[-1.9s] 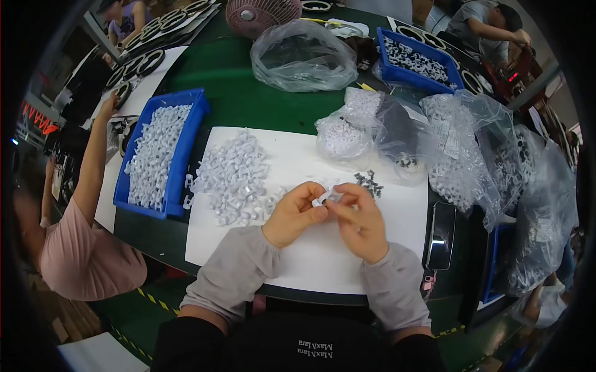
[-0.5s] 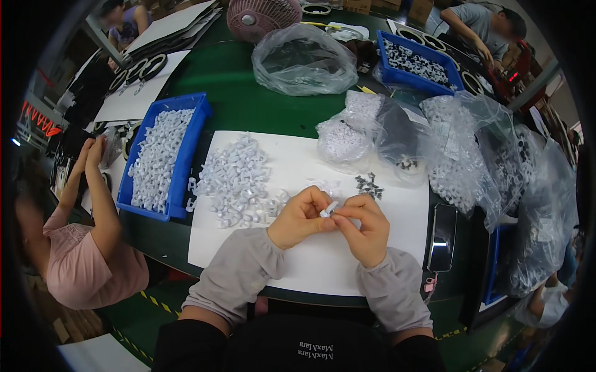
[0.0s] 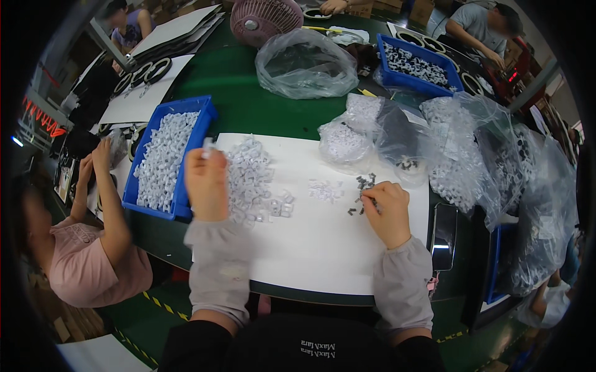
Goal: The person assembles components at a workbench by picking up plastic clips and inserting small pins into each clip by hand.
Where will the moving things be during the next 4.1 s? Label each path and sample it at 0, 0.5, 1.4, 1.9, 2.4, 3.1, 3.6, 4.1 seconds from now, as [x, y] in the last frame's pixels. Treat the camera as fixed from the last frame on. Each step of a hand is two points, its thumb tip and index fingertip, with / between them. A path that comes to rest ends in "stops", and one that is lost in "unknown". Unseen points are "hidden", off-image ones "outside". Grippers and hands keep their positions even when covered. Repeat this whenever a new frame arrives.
white plastic clip: [286, 210] [286, 210] [304, 196] [316, 186] [337, 197] stops
left hand: [217, 153]/[210, 150] [244, 176]/[235, 167] [294, 202]/[289, 194] [310, 183]/[317, 175] [325, 197]/[333, 190] [329, 202]/[332, 193] [328, 200]/[329, 192] [332, 203]/[334, 196]
right hand: [366, 199]/[366, 195] [361, 199]/[361, 196] [355, 205]/[355, 202] [342, 212]/[343, 208] [346, 209]/[351, 205] [346, 219]/[343, 204] [345, 222]/[338, 202] [346, 212]/[349, 206]

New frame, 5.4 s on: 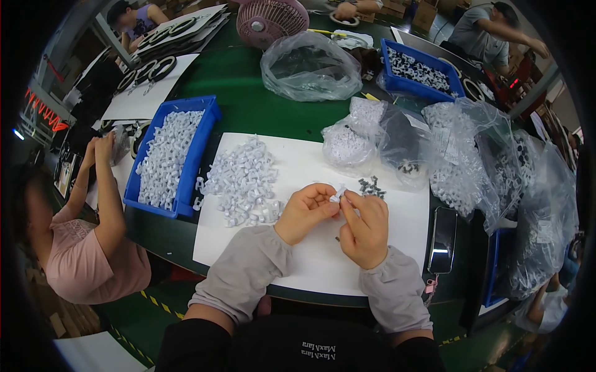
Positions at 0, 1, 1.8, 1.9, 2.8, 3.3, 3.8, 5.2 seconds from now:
white plastic clip: [337, 195] [326, 189] [339, 209] [339, 208] hidden hidden hidden hidden
left hand: [333, 205]/[334, 195] [319, 197]/[327, 188] [334, 221]/[335, 207] [334, 218]/[335, 205] [257, 161]/[263, 150] [357, 212]/[358, 208] [358, 209]/[357, 213] [338, 203]/[344, 203]
right hand: [350, 222]/[344, 200] [351, 201]/[349, 196] [343, 215]/[358, 204] [344, 214]/[356, 201] [357, 230]/[358, 228] [364, 213]/[365, 209] [365, 216]/[368, 213] [361, 220]/[365, 215]

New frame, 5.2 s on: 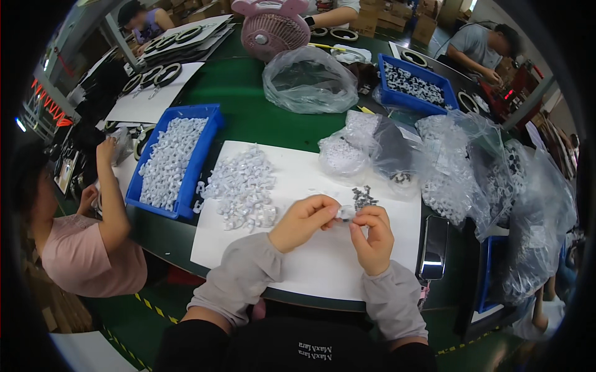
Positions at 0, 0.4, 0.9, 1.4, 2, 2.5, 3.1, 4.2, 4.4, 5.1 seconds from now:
white plastic clip: [346, 213] [349, 220] [340, 212] [317, 192] [332, 209] [332, 212] hidden hidden hidden hidden
left hand: [330, 208]/[336, 209] [339, 214]/[348, 218] [331, 214]/[335, 208] [313, 197]/[321, 189] [332, 220]/[331, 207] [332, 223]/[330, 208] [166, 144]/[183, 138] unknown
right hand: [352, 225]/[356, 221] [355, 227]/[357, 222] [351, 234]/[340, 215] [344, 199]/[341, 195] [345, 216]/[345, 209] [340, 217]/[352, 212] [361, 215]/[365, 214] [359, 203]/[359, 200] [356, 197]/[357, 195] [350, 214]/[352, 208]

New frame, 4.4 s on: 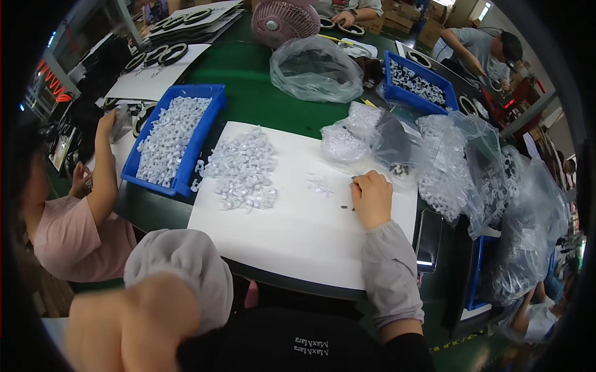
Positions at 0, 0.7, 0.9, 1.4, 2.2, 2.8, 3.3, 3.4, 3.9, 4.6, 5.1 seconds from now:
white plastic clip: hidden hidden [332, 189] [336, 192] [334, 194] [315, 177] [313, 175] [307, 176] [331, 195] [329, 196] [261, 142]
right hand: [353, 186]/[354, 184] [348, 201]/[350, 195] [347, 202]/[353, 195] [347, 203]/[353, 198] [338, 211]/[339, 196] [349, 193]/[348, 182] [335, 183]/[338, 182] [332, 185]/[335, 182] [335, 204]/[338, 199] [339, 210]/[336, 198] [351, 203]/[350, 182]

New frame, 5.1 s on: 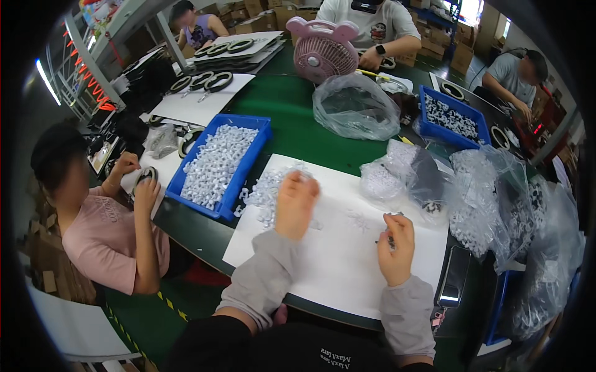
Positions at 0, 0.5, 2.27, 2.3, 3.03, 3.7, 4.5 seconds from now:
left hand: [307, 186]/[304, 178] [223, 158]/[220, 148] unknown
right hand: [384, 237]/[385, 217] [397, 233]/[396, 221] [451, 313]/[460, 303] [449, 314]/[458, 304] [437, 322]/[444, 313] [448, 301]/[457, 292] [468, 267]/[472, 265]

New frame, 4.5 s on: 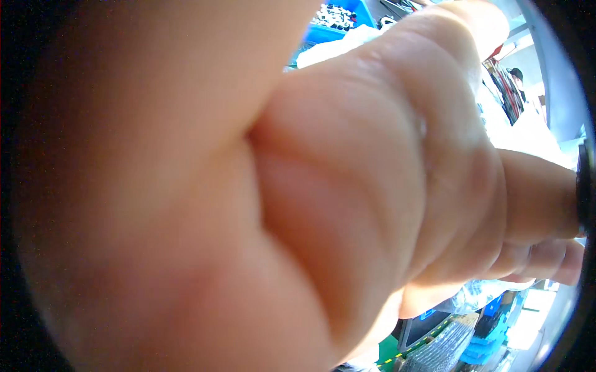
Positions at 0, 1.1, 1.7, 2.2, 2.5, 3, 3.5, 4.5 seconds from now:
right hand: [335, 308]/[339, 310] [308, 170]/[312, 166] [265, 21]/[267, 13] outside outside outside unknown

